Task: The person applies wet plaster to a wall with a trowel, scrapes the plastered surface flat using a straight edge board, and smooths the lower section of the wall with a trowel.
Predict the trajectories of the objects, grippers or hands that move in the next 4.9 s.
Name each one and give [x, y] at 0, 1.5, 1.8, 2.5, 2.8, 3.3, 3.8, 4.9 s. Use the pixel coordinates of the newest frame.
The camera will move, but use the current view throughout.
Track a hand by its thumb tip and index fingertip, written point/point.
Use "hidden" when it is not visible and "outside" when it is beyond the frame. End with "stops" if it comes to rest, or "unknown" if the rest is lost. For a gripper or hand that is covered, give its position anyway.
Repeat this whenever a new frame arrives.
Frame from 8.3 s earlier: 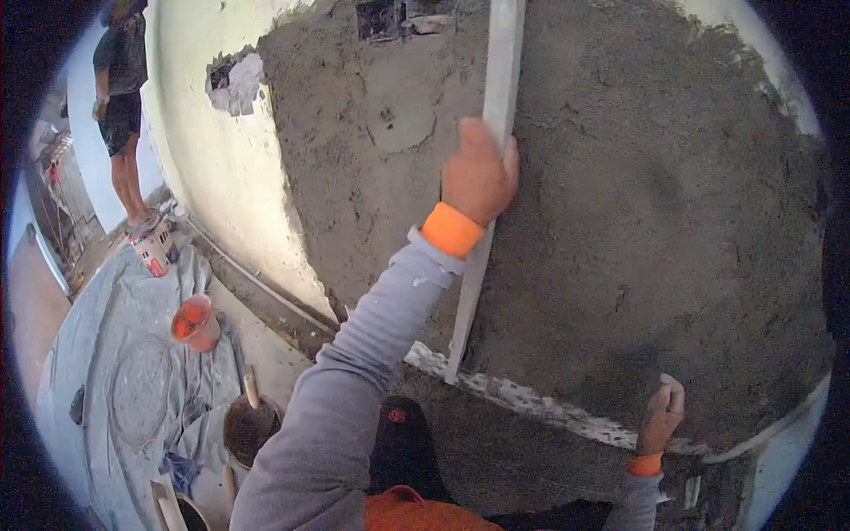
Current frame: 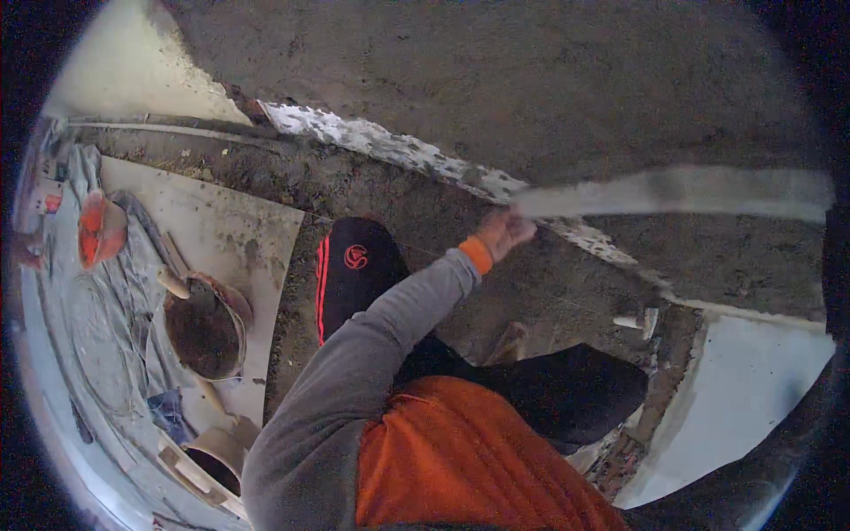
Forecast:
long metal straight edge: [684, 190] [721, 438] hidden hidden hidden hidden hidden [739, 423]
wooden-handled trowel: [183, 292] [183, 292] [183, 292] [183, 292] [183, 292] [183, 292] [171, 265] [497, 243]
left hand: [506, 199]/[520, 201] [549, 225]/[534, 189] [569, 218]/[539, 187] [506, 211]/[491, 181] [452, 236]/[448, 221] [261, 246]/[248, 237] [175, 255]/[156, 250] [514, 392]/[537, 362]

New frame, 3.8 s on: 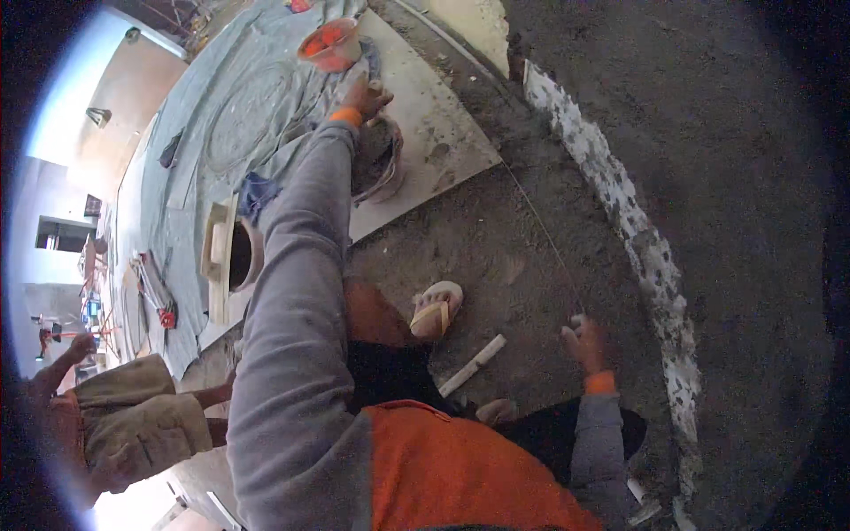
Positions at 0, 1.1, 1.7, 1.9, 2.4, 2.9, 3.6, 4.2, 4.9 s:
wooden-handled trowel: [376, 101] [626, 299] [683, 299] [675, 286] [672, 286] [666, 288] [645, 293] [651, 280] [653, 244]
left hand: [388, 95]/[376, 82] [551, 403]/[596, 392] [551, 386]/[592, 370] [552, 384]/[592, 370] [557, 397]/[600, 384] [555, 408]/[599, 394] [548, 411]/[595, 397] [534, 424]/[591, 406] [550, 420]/[594, 407]
right hand: [564, 326]/[575, 315] [613, 329]/[624, 310] [669, 310]/[690, 299] [665, 307]/[682, 300] [664, 303]/[682, 297] [664, 297]/[679, 283] [653, 312]/[671, 291] [660, 312]/[669, 304] [648, 260]/[663, 249]

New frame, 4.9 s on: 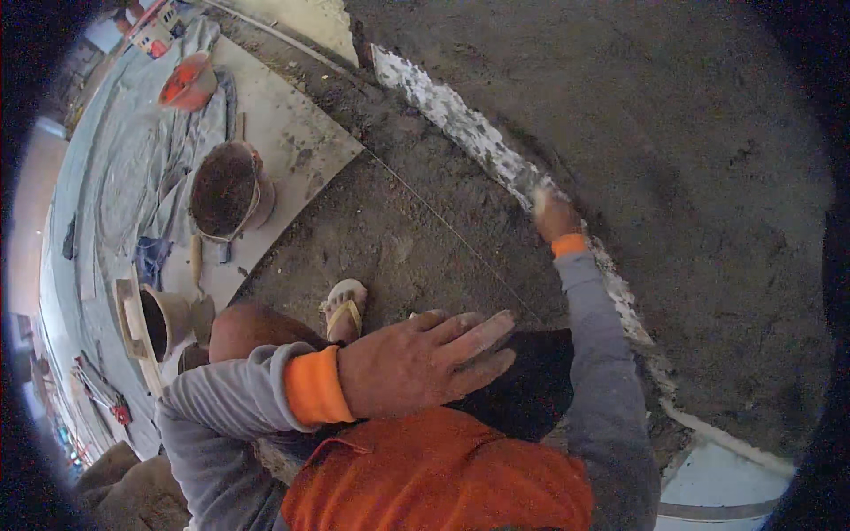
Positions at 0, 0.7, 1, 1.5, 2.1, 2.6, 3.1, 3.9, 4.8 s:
wooden-handled trowel: [534, 179] [526, 171] [524, 176] [526, 186] [549, 192] [530, 181] [527, 212] [535, 213] [580, 236]
left hand: [465, 379]/[506, 352] [455, 375]/[500, 347] [463, 379]/[506, 349] [461, 389]/[503, 354] [456, 383]/[500, 347] [448, 390]/[504, 353] [451, 382]/[505, 345] [458, 378]/[503, 343] [463, 384]/[515, 349]
right hand: [531, 196]/[544, 181] [521, 200]/[534, 181] [520, 202]/[533, 175] [531, 220]/[545, 208] [562, 224]/[567, 210] [542, 217]/[554, 195] [555, 226]/[565, 210] [552, 237]/[559, 222] [583, 265]/[594, 251]

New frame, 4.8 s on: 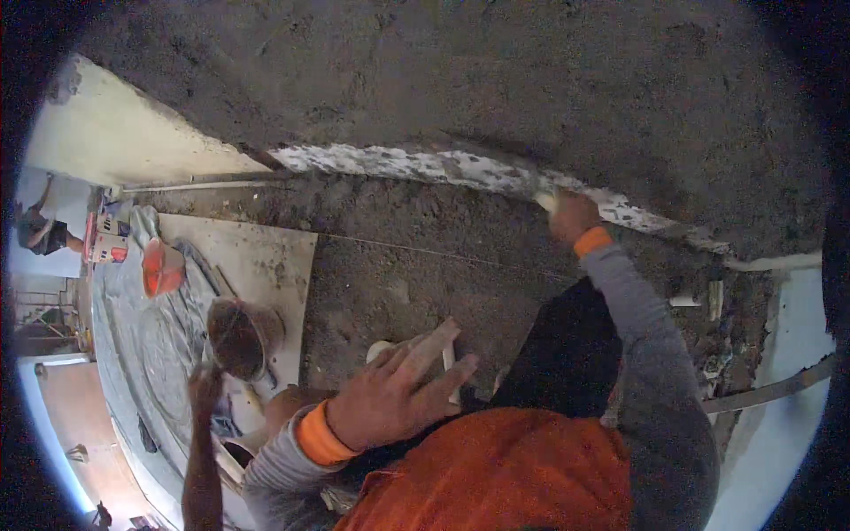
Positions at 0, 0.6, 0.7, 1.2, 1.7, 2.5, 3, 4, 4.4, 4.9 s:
wooden-handled trowel: [526, 183] [536, 183] [528, 181] [542, 190] [567, 196] [605, 195] [601, 195] [625, 211] [612, 206] [601, 232]
left hand: [451, 402]/[471, 354] [454, 401]/[473, 351] [456, 404]/[477, 354] [461, 398]/[481, 348] [458, 384]/[484, 336] [458, 347]/[490, 309] [468, 357]/[502, 320] [476, 356]/[511, 321] [481, 354]/[515, 320] [474, 360]/[507, 323]
right hand: [547, 207]/[549, 186] [554, 204]/[554, 179] [554, 207]/[556, 184] [575, 208]/[580, 188] [587, 208]/[591, 180] [623, 219]/[626, 193] [619, 222]/[627, 198] [638, 229]/[645, 210] [627, 229]/[629, 210] [628, 244]/[633, 239]

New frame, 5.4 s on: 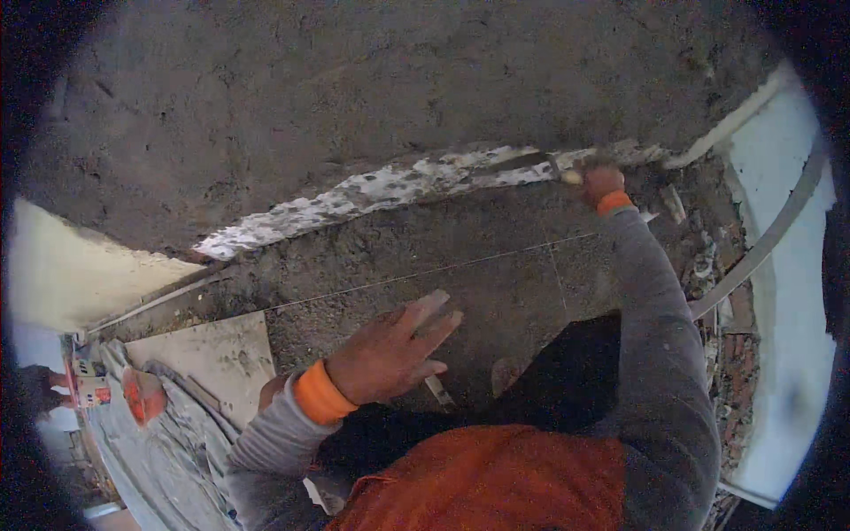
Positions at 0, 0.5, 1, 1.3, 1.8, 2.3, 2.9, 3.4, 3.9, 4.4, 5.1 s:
wooden-handled trowel: [549, 167] [562, 152] [533, 172] [519, 154] [505, 127] [588, 175] [539, 174] [538, 161] [545, 166] [516, 162] [519, 171]
left hand: [438, 364]/[455, 312] [441, 362]/[460, 313] [413, 338]/[418, 292] [396, 334]/[396, 289] [416, 330]/[420, 283] [416, 347]/[422, 296] [417, 333]/[416, 283] [407, 328]/[404, 282] stops
right hand: [585, 177]/[589, 177] [560, 157]/[575, 145] [517, 163]/[515, 166] [488, 147]/[491, 152] [464, 129]/[467, 131] [549, 149]/[573, 154] [520, 177]/[525, 180] [519, 164]/[520, 165] [507, 158]/[521, 154] [502, 164]/[507, 170] [491, 177]/[497, 178]

